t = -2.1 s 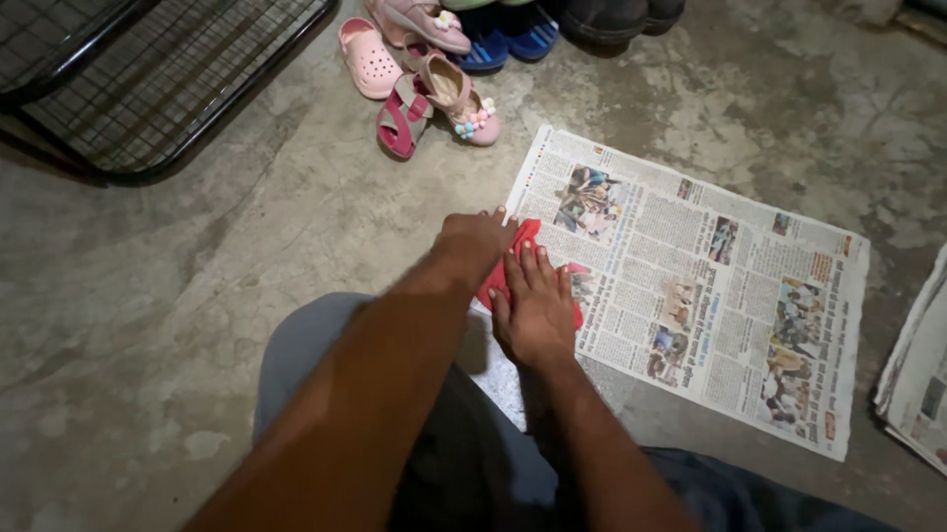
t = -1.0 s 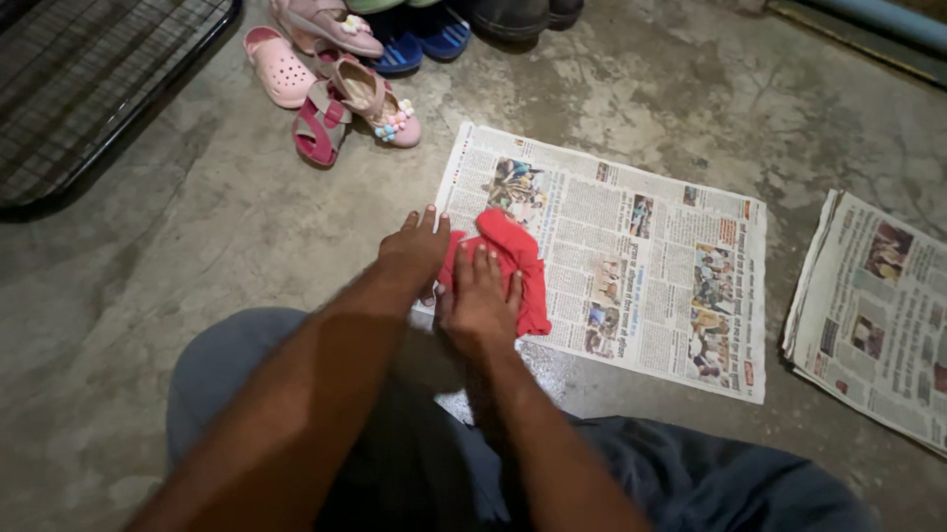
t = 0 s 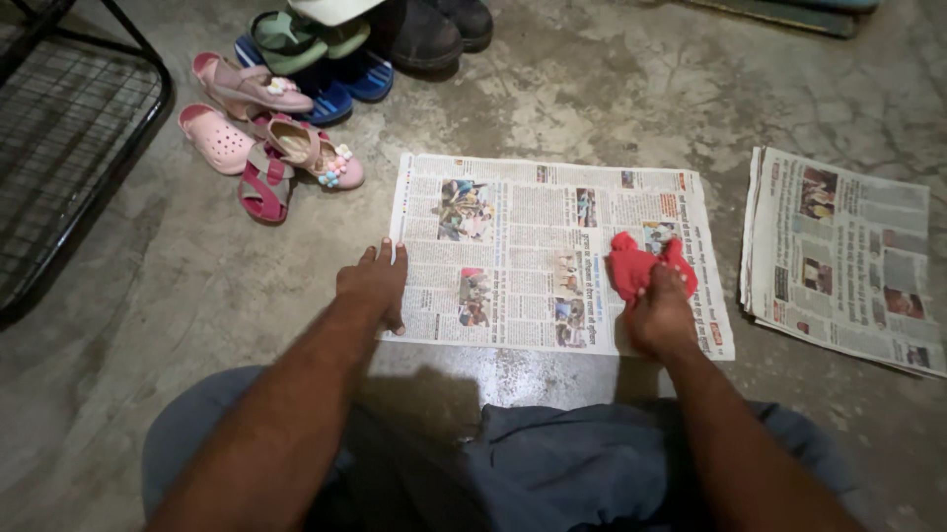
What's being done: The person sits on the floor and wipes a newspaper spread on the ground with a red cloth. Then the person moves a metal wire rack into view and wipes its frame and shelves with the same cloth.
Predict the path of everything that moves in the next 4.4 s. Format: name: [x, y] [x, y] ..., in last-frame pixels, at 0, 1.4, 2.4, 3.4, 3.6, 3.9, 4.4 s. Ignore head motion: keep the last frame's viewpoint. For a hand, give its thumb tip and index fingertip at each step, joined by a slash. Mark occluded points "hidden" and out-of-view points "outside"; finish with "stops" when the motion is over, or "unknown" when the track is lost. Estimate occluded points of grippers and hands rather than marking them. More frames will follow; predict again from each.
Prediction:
red cloth: [648, 267] [649, 226] [612, 232] [544, 222] [543, 208] [613, 195] [732, 207]
left hand: [397, 334]/[399, 243] [493, 356]/[499, 261] [489, 332]/[484, 242] [491, 301]/[479, 212] [486, 302]/[479, 205] stops
right hand: [639, 288]/[655, 259] [653, 270]/[669, 216] [593, 235]/[615, 207] [492, 235]/[495, 197] [502, 214]/[514, 180] [585, 191]/[601, 165] [772, 171]/[753, 176]

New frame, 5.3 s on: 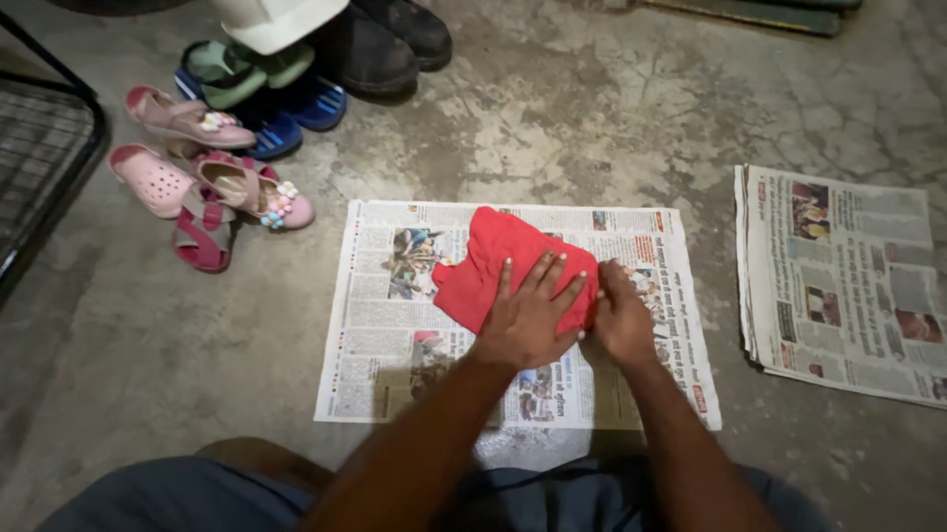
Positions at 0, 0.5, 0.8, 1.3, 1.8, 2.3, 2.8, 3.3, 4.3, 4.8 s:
red cloth: [512, 270] [470, 242] [389, 234] [326, 176] [520, 334] [475, 319] [357, 320] [323, 337] [445, 407] [434, 380]
left hand: [577, 335]/[579, 272] [528, 269]/[525, 226] [442, 246]/[432, 207] [323, 155]/[333, 137] [554, 329]/[559, 277] [500, 322]/[506, 283] [433, 333]/[399, 276] [409, 335]/[391, 303] [431, 352]/[416, 324] [407, 352]/[405, 339]
right hand: [604, 296]/[610, 263] [602, 302]/[601, 265] [595, 297]/[602, 263] [575, 290]/[603, 262] [589, 303]/[608, 266] [586, 307]/[614, 263] [576, 319]/[593, 279] [542, 367]/[545, 323] [534, 359]/[539, 321] [450, 392]/[431, 336]

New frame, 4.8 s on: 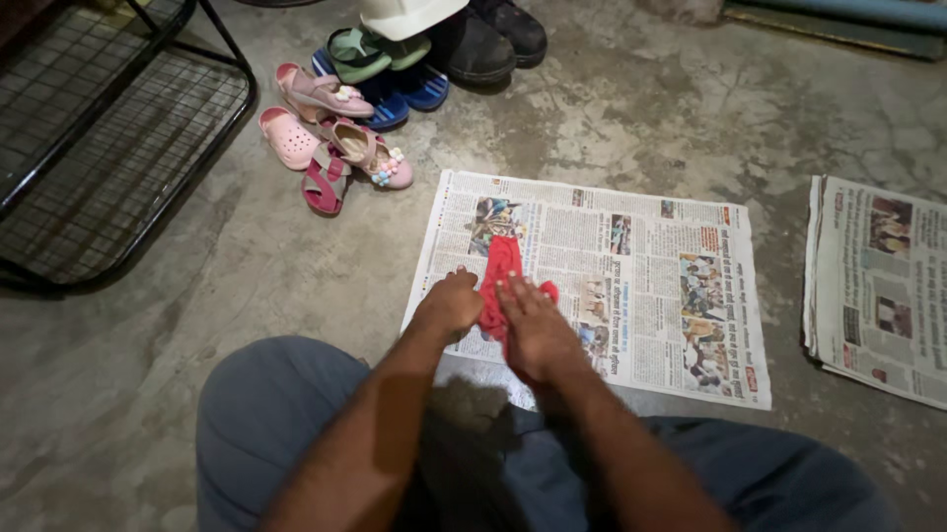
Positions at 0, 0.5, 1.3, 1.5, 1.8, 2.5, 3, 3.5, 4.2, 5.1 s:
red cloth: [509, 291] [722, 333] [843, 399] stops
newspaper sheet: [589, 281] [582, 277] [581, 277] [589, 277] [589, 285] [593, 288] [594, 286] [594, 286] [596, 278] [617, 278]
left hand: [475, 293]/[473, 285] [498, 328]/[474, 275] [479, 293]/[433, 252] [457, 282]/[413, 275] [442, 275]/[404, 280] [436, 277]/[420, 274] [445, 277]/[435, 277] [448, 278]/[437, 279] [532, 198]/[521, 182] [530, 292]/[524, 288]
right hand: [511, 325]/[500, 276] [697, 340]/[717, 304] [716, 335]/[742, 319] [712, 331]/[747, 322] [716, 337]/[766, 333] [726, 334]/[768, 321] [731, 335]/[761, 327] [734, 332]/[761, 320] [678, 324]/[691, 314] [704, 309]/[699, 307]

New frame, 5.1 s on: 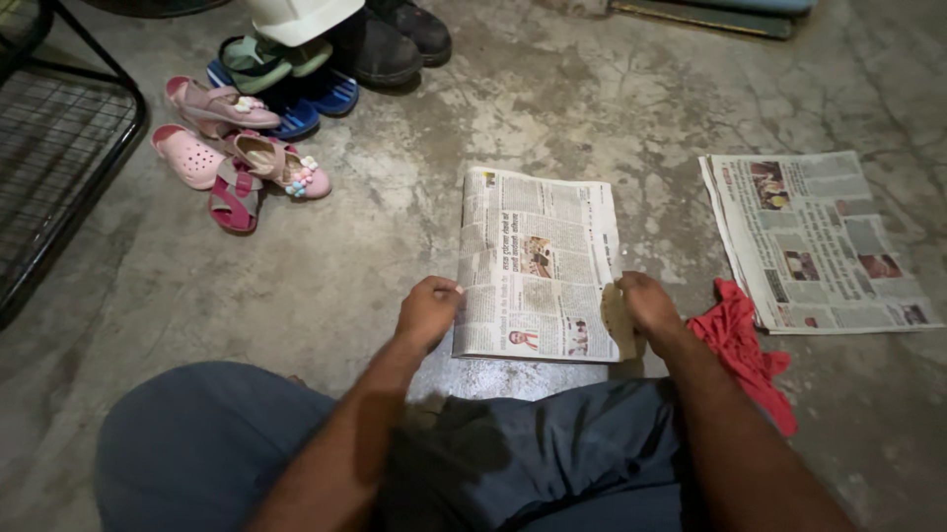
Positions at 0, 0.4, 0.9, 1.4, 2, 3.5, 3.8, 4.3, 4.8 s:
newspaper sheet: [539, 266] [548, 268] [529, 256] [583, 214] [538, 239] [830, 272] [812, 246] [811, 251] [800, 243]
left hand: [458, 293]/[452, 290] [471, 283]/[474, 288] [468, 273]/[465, 273] [454, 248]/[472, 256] [496, 291]/[495, 285] [632, 239]/[622, 228] [590, 233]/[588, 231] [548, 229]/[553, 240] [536, 229]/[542, 241]
right hand: [621, 283]/[618, 281] [603, 295]/[602, 291] [524, 351]/[541, 262] [634, 263]/[628, 262] [580, 294]/[573, 292] [873, 352]/[870, 345] [856, 323]/[850, 320] [853, 328]/[854, 320] [832, 315]/[849, 319]

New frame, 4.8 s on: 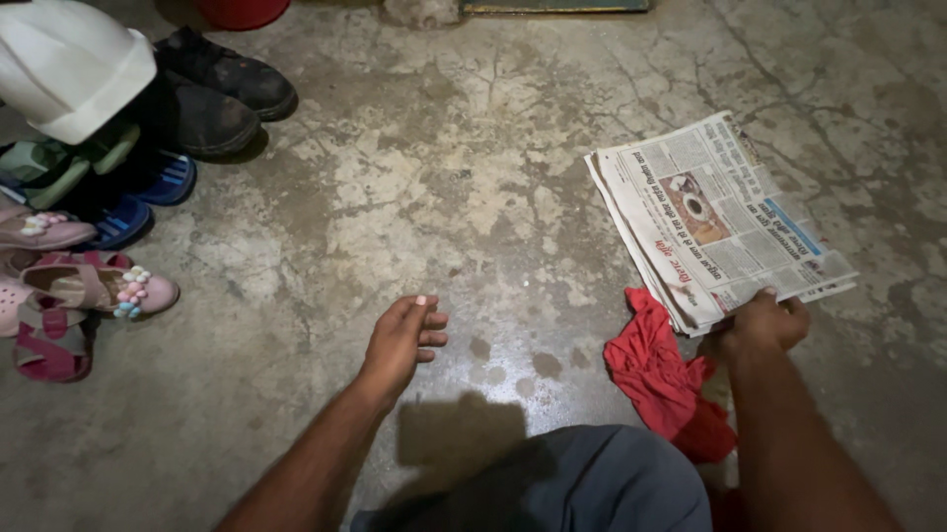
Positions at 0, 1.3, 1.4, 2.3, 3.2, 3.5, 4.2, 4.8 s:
left hand: [421, 298]/[437, 302] outside outside outside outside outside outside outside
right hand: [760, 290]/[778, 288] [434, 374]/[434, 317] [417, 359]/[415, 304] [370, 316]/[379, 263] [170, 421]/[154, 343] outside outside outside

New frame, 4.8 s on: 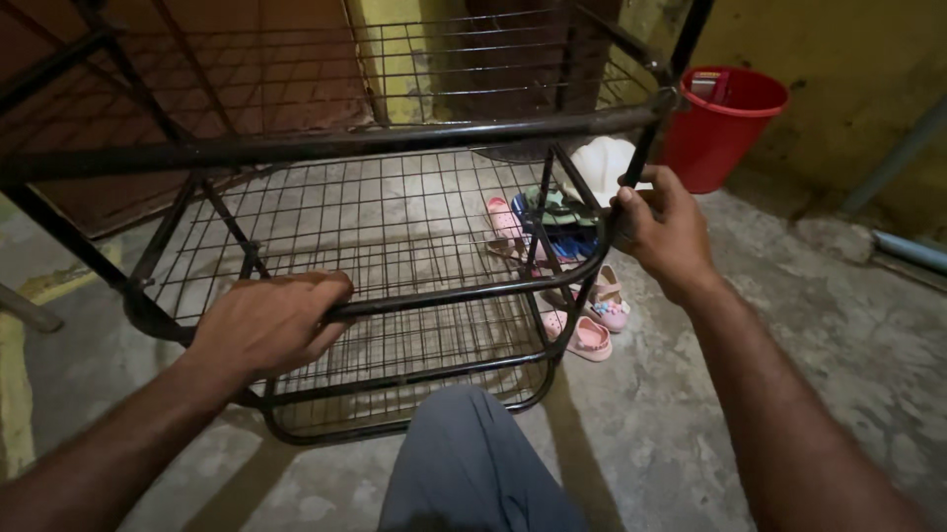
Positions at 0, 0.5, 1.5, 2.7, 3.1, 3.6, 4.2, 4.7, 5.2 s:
black metal wire rack: [377, 244] [383, 236] [391, 223] [663, 93] outside outside outside [869, 299] [776, 317]
left hand: [344, 327]/[328, 307] [350, 323]/[336, 275] [39, 182]/[62, 187] outside outside/[693, 13] [824, 91]/[814, 135] [696, 123]/[706, 140] [598, 90]/[603, 91] [866, 334]/[876, 277]
right hand: [622, 192]/[624, 180] [638, 132]/[630, 171] [607, 162]/[606, 160] outside outside outside outside outside outside

